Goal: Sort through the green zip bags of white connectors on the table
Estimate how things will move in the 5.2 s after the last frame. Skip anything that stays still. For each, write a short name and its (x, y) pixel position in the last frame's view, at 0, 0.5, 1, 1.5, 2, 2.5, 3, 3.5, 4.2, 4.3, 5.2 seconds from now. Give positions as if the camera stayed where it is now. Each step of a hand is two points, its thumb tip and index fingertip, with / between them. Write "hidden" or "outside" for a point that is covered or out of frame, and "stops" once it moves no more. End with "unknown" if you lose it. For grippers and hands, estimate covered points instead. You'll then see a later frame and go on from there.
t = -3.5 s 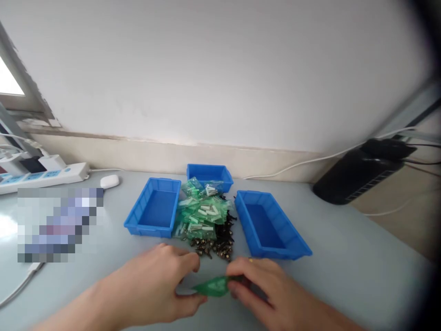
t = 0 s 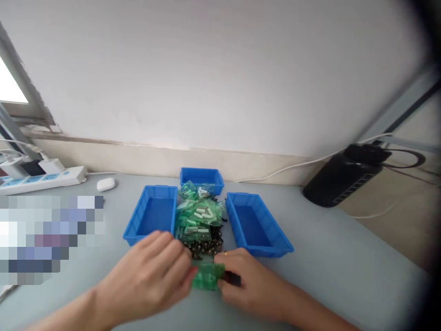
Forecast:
green zip bag of white connectors: (207, 277) (206, 275) (203, 275) (206, 279) (206, 270) (208, 278) (202, 282) (208, 261) (205, 262) (207, 262) (206, 271)
left hand: (193, 263)/(186, 266) (199, 280)/(187, 291) (198, 274)/(184, 285) (195, 281)/(182, 292) (196, 273)/(180, 285) (205, 268)/(202, 273) (209, 282)/(196, 286) (200, 266)/(198, 279) (198, 257)/(183, 273) (198, 256)/(183, 272) (203, 260)/(196, 248)
right hand: (226, 285)/(233, 285) (221, 284)/(231, 289) (202, 283)/(217, 288) (212, 289)/(219, 294) (214, 278)/(211, 271) (223, 290)/(207, 280) (210, 300)/(211, 289) (212, 279)/(215, 280) (213, 269)/(214, 272) (212, 270)/(221, 278) (211, 272)/(214, 274)

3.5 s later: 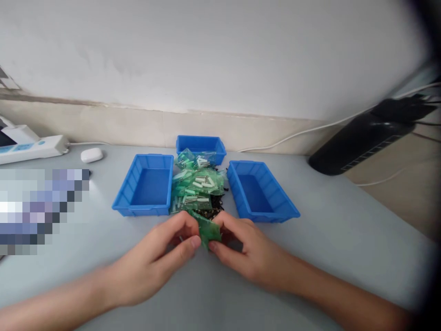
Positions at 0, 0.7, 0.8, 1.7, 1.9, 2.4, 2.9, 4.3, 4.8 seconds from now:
green zip bag of white connectors: (206, 230) (203, 231) (205, 231) (204, 240) (202, 247) (206, 234) (204, 239) (211, 236) (205, 225)
left hand: (198, 236)/(196, 248) (196, 227)/(180, 242) (196, 226)/(180, 241) (201, 229)/(193, 218) (203, 237)/(190, 245) (196, 226)/(182, 245) (201, 235)/(182, 250) (196, 238)/(190, 245) (197, 227)/(190, 200)
right hand: (211, 247)/(214, 248) (211, 237)/(213, 239) (210, 238)/(220, 245) (209, 240)/(213, 241) (206, 246)/(209, 245) (213, 235)/(208, 237) (211, 235)/(212, 240) (213, 241)/(212, 244) (236, 246)/(216, 253)

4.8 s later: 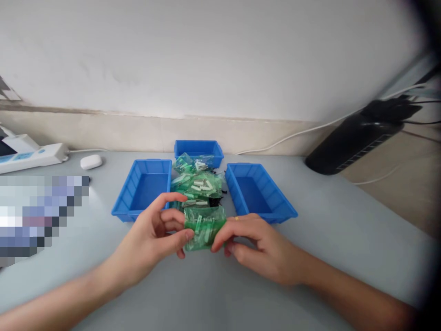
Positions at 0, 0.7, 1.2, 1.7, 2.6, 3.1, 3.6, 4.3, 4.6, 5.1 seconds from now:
green zip bag of white connectors: (204, 228) (208, 238) (205, 235) (204, 238) (206, 226) (203, 232) (201, 229) (209, 231) (209, 240) (205, 236)
left hand: (196, 230)/(190, 203) (199, 268)/(210, 259) (198, 246)/(185, 260) (207, 267)/(196, 268) (198, 235)/(185, 246) (192, 223)/(188, 229) (194, 227)/(179, 235) (196, 238)/(205, 240) (198, 232)/(198, 225) (196, 234)/(191, 239)
right hand: (236, 248)/(216, 256) (215, 259)/(218, 260) (216, 236)/(211, 234) (206, 238)/(222, 237) (216, 230)/(220, 240) (220, 256)/(221, 237) (215, 233)/(216, 232) (211, 255)/(205, 238) (219, 242)/(207, 240) (210, 246)/(216, 239)

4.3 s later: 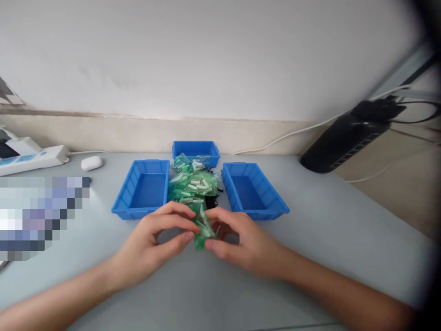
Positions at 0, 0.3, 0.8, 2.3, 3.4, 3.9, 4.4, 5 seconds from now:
green zip bag of white connectors: (203, 226) (203, 235) (200, 231) (202, 222) (197, 234) (204, 233) (201, 229) (200, 235)
left hand: (191, 232)/(199, 235) (192, 227)/(193, 221) (190, 229)/(186, 234) (193, 228)/(186, 231) (191, 225)/(186, 211) (194, 249)/(205, 227) (193, 242)/(197, 213) (192, 235)/(195, 225)
right hand: (205, 249)/(200, 233) (213, 237)/(201, 235) (204, 240)/(210, 234) (210, 228)/(209, 235) (214, 232)/(205, 230) (206, 239)/(204, 239) (210, 226)/(199, 211) (203, 239)/(195, 219)

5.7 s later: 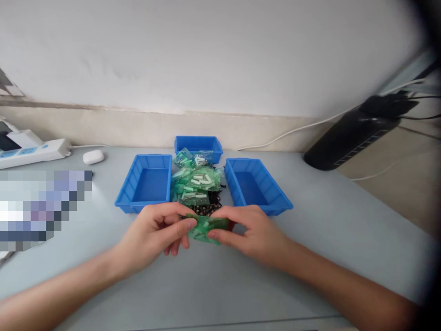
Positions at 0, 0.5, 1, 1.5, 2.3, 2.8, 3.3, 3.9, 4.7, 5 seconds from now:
green zip bag of white connectors: (206, 229) (206, 211) (202, 220) (207, 220) (206, 219) (206, 220) (205, 223) stops
left hand: (196, 220)/(198, 225) (195, 216)/(193, 199) (194, 231)/(196, 229) (188, 222)/(203, 202) (196, 221)/(187, 231) (195, 224)/(188, 232) (196, 226)/(189, 235) stops
right hand: (208, 234)/(206, 231) (223, 233)/(211, 227) (208, 243)/(211, 229) (216, 231)/(209, 230) (210, 229)/(202, 212) (219, 221)/(205, 219) (213, 220)/(201, 214) (216, 223)/(210, 225) (215, 247)/(201, 208) (213, 235)/(200, 206)

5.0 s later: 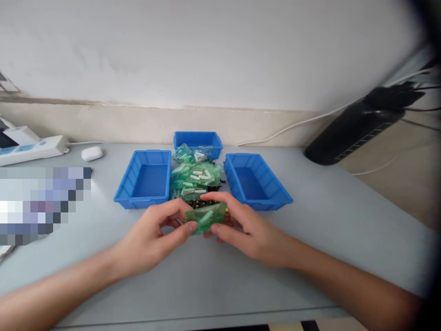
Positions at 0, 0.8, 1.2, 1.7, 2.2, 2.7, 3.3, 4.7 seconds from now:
green zip bag of white connectors: (206, 219) (215, 213) (206, 211) (207, 205) (202, 205) (202, 209) (204, 210) (205, 216)
left hand: (194, 223)/(191, 230) (191, 220)/(201, 217) (195, 219)/(184, 230) (187, 208)/(196, 207) (191, 208)/(191, 188) (190, 210)/(197, 200) (190, 217)/(199, 216) (191, 217)/(201, 219)
right hand: (212, 229)/(200, 201) (215, 224)/(206, 215) (213, 216)/(218, 225) (221, 206)/(213, 205) (231, 212)/(212, 213) (215, 213)/(209, 201) (220, 214)/(217, 216) (215, 225)/(212, 222)

